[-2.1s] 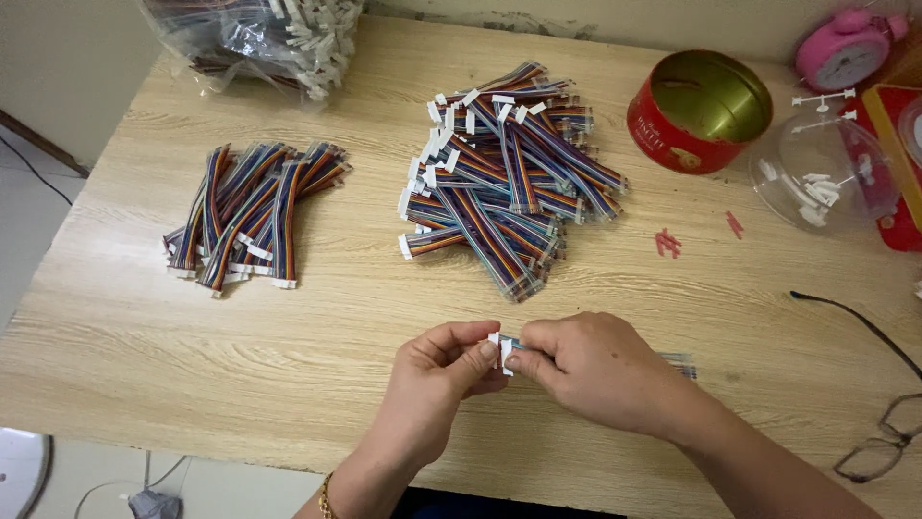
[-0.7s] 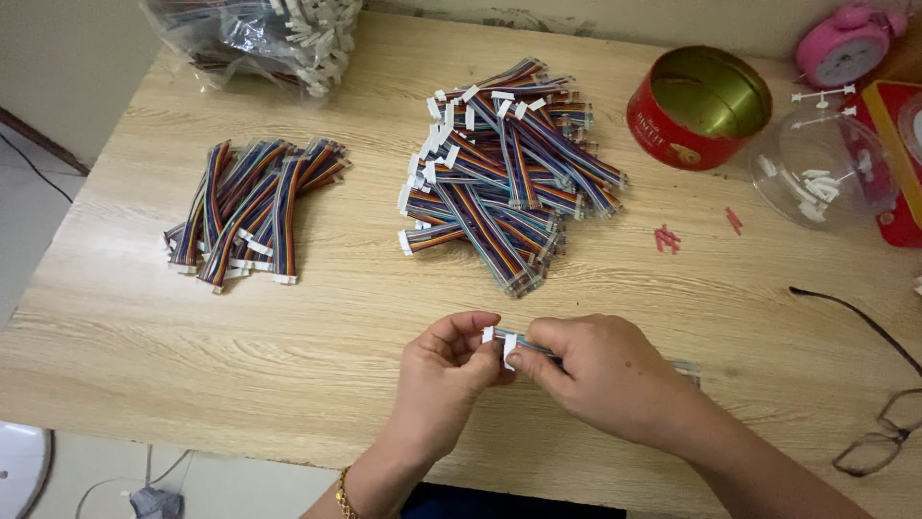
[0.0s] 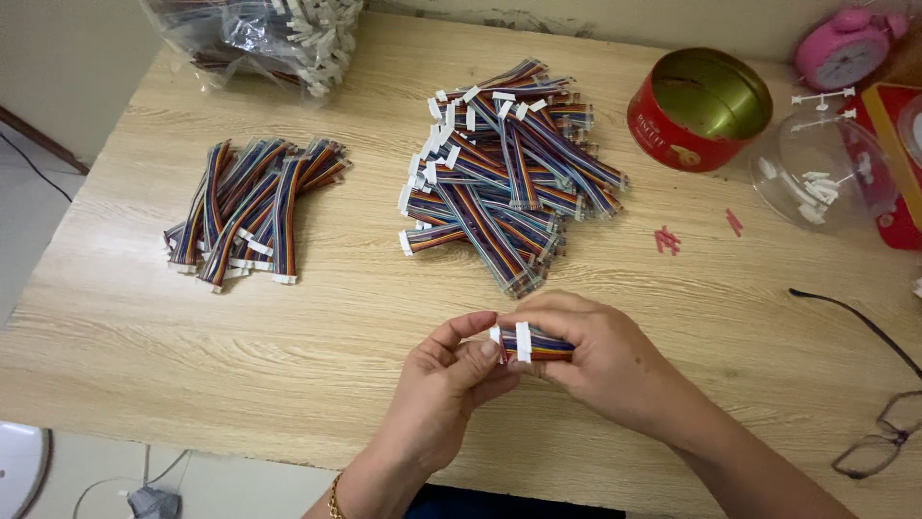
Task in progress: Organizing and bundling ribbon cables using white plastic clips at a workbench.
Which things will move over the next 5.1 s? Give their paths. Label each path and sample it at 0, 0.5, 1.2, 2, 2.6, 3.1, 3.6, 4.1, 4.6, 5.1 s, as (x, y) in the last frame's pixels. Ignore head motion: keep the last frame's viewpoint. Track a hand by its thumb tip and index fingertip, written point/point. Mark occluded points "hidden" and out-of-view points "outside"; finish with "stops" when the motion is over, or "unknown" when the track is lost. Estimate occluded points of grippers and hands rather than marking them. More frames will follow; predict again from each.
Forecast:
rainbow ribbon cable with wide white connector: (552, 347) (547, 356) (545, 357) (559, 355) (575, 340) (571, 349) (607, 324) (734, 264) (683, 236) (693, 296)
rainbow ribbon cable with white connector: (565, 346) (568, 351) (589, 353) (597, 358) (555, 339) (517, 344) stops
rainbow ribbon cable with white connector: hidden hidden hidden hidden hidden hidden hidden (571, 158) (541, 228) (504, 315)
left hand: (489, 342)/(494, 320) (492, 351)/(501, 333) (487, 350)/(494, 335) (482, 347)/(491, 334) (461, 340)/(474, 327) (437, 345)/(428, 328) (500, 156)/(488, 146) (526, 132)/(515, 109) (444, 214)/(431, 201) (434, 320)/(440, 306)
right hand: (520, 371)/(502, 324) (531, 379)/(504, 330) (515, 363)/(530, 357) (529, 357)/(551, 356) (542, 345)/(557, 342) (549, 354)/(558, 347) (586, 329)/(591, 317) (706, 260)/(714, 264) (659, 239)/(676, 244) (649, 288)/(633, 268)

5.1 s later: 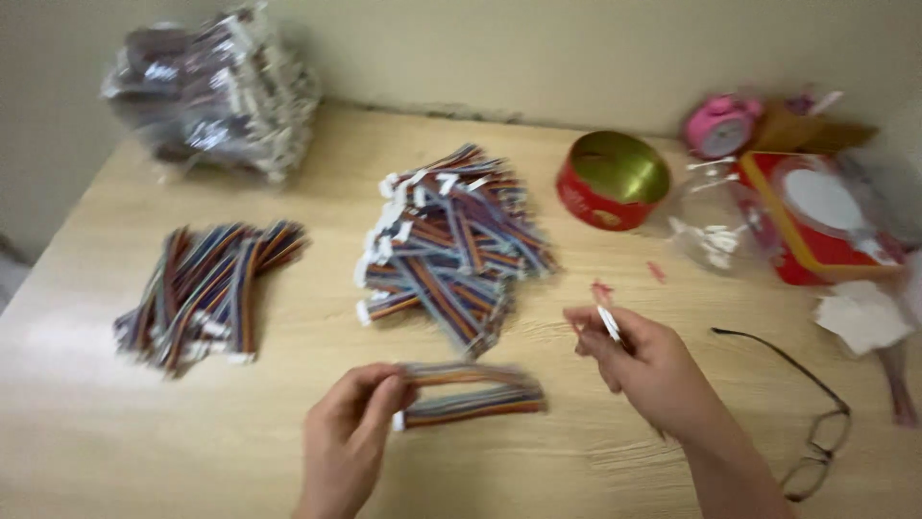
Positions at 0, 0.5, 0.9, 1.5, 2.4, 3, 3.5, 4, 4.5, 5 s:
rainbow ribbon cable with wide white connector: (622, 343) (483, 430) (473, 432) (494, 425) (483, 457) (494, 439) (499, 425) (500, 412) (482, 453) (481, 453)
rainbow ribbon cable with white connector: (461, 375) (490, 372) (511, 404) (520, 396) (536, 408) (525, 406) (528, 397) (539, 389) (545, 407) (538, 414)
small red plastic clip strip: (601, 294) hidden hidden hidden hidden hidden (453, 429) (461, 410) (459, 412) (456, 415)
left hand: (395, 385)/(400, 372) (415, 400)/(425, 391) (437, 416)/(428, 384) (443, 416)/(435, 384) (448, 422)/(428, 395) (447, 419)/(430, 389) (441, 410)/(446, 383) (443, 411)/(450, 391) (451, 429)/(445, 390) (449, 423)/(432, 385)
right hand: (585, 339)/(571, 322) (487, 439)/(446, 404) (471, 442)/(441, 375) (457, 442)/(444, 401) (475, 463)/(449, 408) (462, 455)/(450, 406) (465, 443)/(450, 408) (466, 431)/(459, 394) (493, 449)/(457, 408) (475, 463)/(451, 409)

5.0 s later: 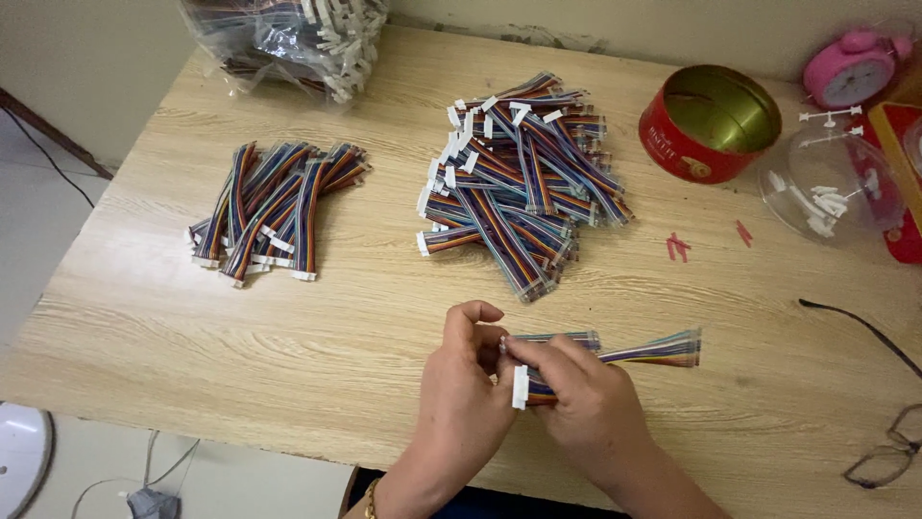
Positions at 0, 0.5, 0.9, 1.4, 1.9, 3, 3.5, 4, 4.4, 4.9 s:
rainbow ribbon cable with wide white connector: (540, 388) (556, 374) (582, 367) (559, 366) (558, 367) (569, 361) (591, 326) (727, 262) (701, 228) (714, 243)
rainbow ribbon cable with white connector: (605, 356) (598, 346) (604, 342) (592, 342) (604, 345) (623, 373) (557, 347) (537, 349) stops
small red plastic clip strip: (515, 349) (513, 351) (527, 361) hidden hidden hidden (496, 342) hidden hidden hidden
left hand: (508, 355)/(493, 316) (516, 352)/(497, 321) (515, 350)/(500, 318) (516, 350)/(507, 321) (518, 352)/(519, 320) (515, 364)/(522, 348) (482, 334)/(494, 321) (448, 288)/(441, 259) (473, 197)/(480, 164) (517, 145)/(514, 121)
right hand: (532, 397)/(513, 341) (533, 389)/(514, 336) (538, 381)/(526, 347) (525, 382)/(512, 343) (532, 387)/(519, 337) (540, 367)/(558, 365) (577, 330)/(584, 338) (695, 264)/(705, 266) (680, 230)/(683, 238) (690, 245)/(697, 246)

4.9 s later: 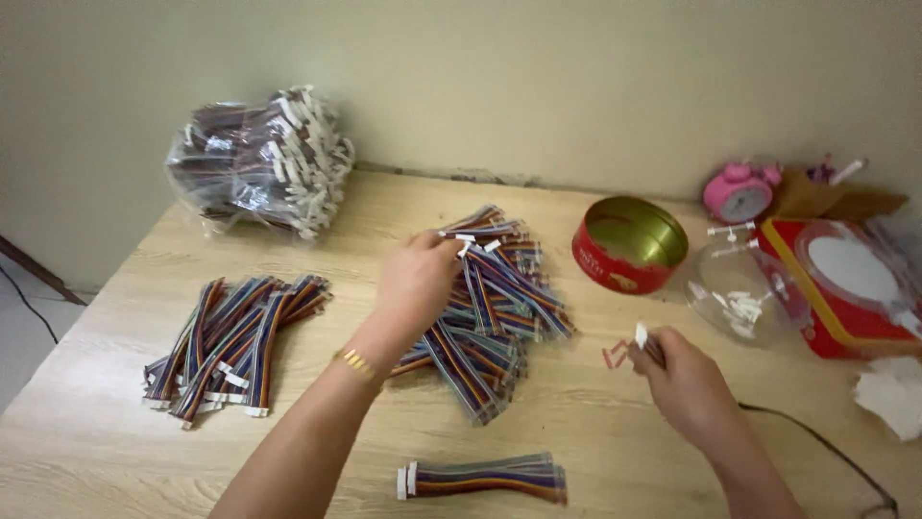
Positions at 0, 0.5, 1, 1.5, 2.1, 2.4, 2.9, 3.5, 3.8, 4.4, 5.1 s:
rainbow ribbon cable with wide white connector: (653, 347) (685, 408) (571, 448) (553, 427) outside (675, 480) (483, 499) (500, 490) (502, 485) (499, 480) (486, 500)
rainbow ribbon cable with white connector: hidden (517, 264) (478, 365) (462, 436) (506, 464) (523, 423) (533, 455) (523, 456) (537, 449) (541, 444) (542, 451)
small red plastic clip strip: (624, 346) (579, 374) (517, 413) (550, 433) (595, 460) (625, 428) hidden hidden hidden (459, 476) (453, 473)
left hand: (460, 265)/(457, 244) (476, 253)/(474, 238) (415, 362)/(420, 346) (387, 454)/(396, 420) (407, 432)/(412, 415) (420, 434)/(431, 415) (443, 469)/(442, 435) (445, 470)/(442, 435) (447, 471)/(445, 435) (446, 468)/(453, 441) (451, 477)/(436, 435)
right hand: (630, 350)/(639, 349) (645, 395)/(633, 390) (520, 433)/(517, 392) (513, 435)/(513, 396) (590, 489)/(611, 427) (598, 456)/(620, 405) (494, 493)/(449, 445) (457, 499)/(449, 450) (461, 498)/(453, 454) (461, 502)/(454, 456) outside/(440, 459)

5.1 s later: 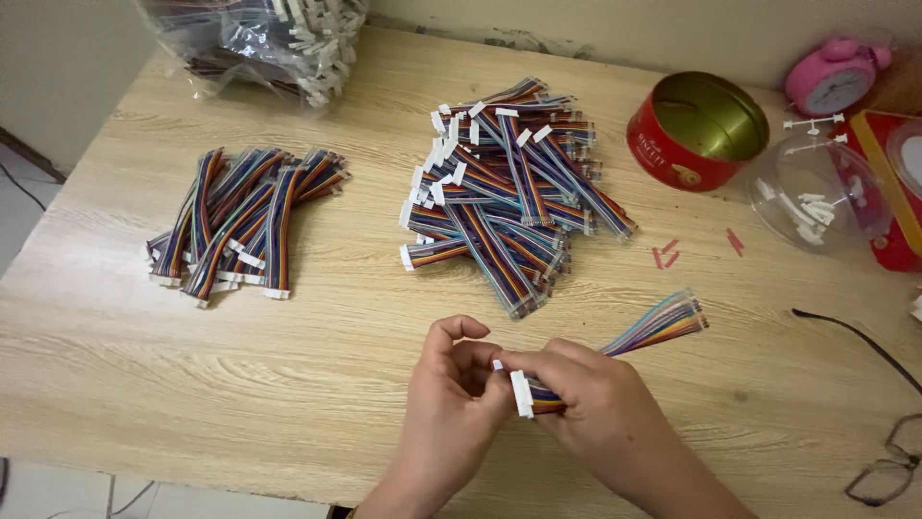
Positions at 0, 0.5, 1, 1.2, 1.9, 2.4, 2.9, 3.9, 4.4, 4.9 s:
rainbow ribbon cable with wide white connector: (546, 395) (542, 389) (549, 376) (557, 370) (562, 354) (557, 347) (551, 374) (566, 365) (552, 373) (544, 383)
rainbow ribbon cable with white connector: (605, 350) (598, 349) (597, 344) (597, 346) (589, 358) (582, 365) (597, 362) (594, 365) (609, 370) (606, 379)
left hand: (503, 374)/(487, 333) (501, 369)/(486, 335) (499, 365)/(487, 331) (493, 364)/(484, 331) (493, 367)/(479, 330) (492, 368)/(480, 334) (495, 371)/(484, 338) (493, 369)/(481, 333) (504, 381)/(495, 342) (510, 392)/(514, 363)
right hand: (531, 414)/(498, 355) (532, 407)/(500, 349) (517, 391)/(502, 343) (517, 390)/(508, 344) (541, 377)/(551, 354) (523, 396)/(526, 336) (536, 402)/(511, 350) (529, 400)/(533, 335) (528, 380)/(546, 371) (528, 386)/(540, 380)

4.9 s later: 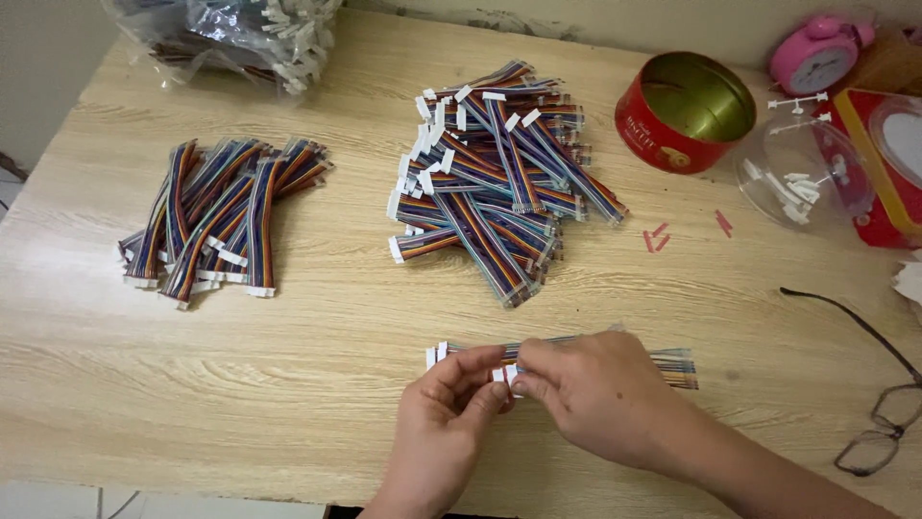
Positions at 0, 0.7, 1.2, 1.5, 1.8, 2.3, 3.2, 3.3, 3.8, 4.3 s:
rainbow ribbon cable with wide white connector: (536, 376) (535, 375) (534, 378) (531, 375) (527, 374) (528, 379) (525, 380) (525, 381) (532, 380) (533, 398)
rainbow ribbon cable with white connector: (598, 371) (596, 375) (589, 377) (590, 376) (585, 375) (584, 379) (571, 370) (571, 371) (582, 373) (587, 392)
small red plastic clip strip: (506, 379) (506, 379) (506, 380) (504, 376) (499, 377) (504, 380) (500, 379) (500, 380) (505, 377) (504, 399)
left hand: (502, 386)/(505, 356) (494, 374)/(506, 366) (497, 375)/(505, 368) (489, 369)/(502, 364) (491, 371)/(501, 367) (493, 373)/(503, 368) (491, 374)/(501, 364) (491, 373)/(500, 363) (491, 369)/(502, 361) (494, 393)/(504, 390)
right hand: (520, 380)/(532, 373) (519, 380)/(531, 378) (518, 381)/(536, 383) (516, 377)/(527, 377) (513, 380)/(529, 382) (515, 382)/(529, 386) (513, 385)/(525, 384) (512, 385)/(528, 387) (520, 379)/(535, 382) (518, 403)/(537, 400)

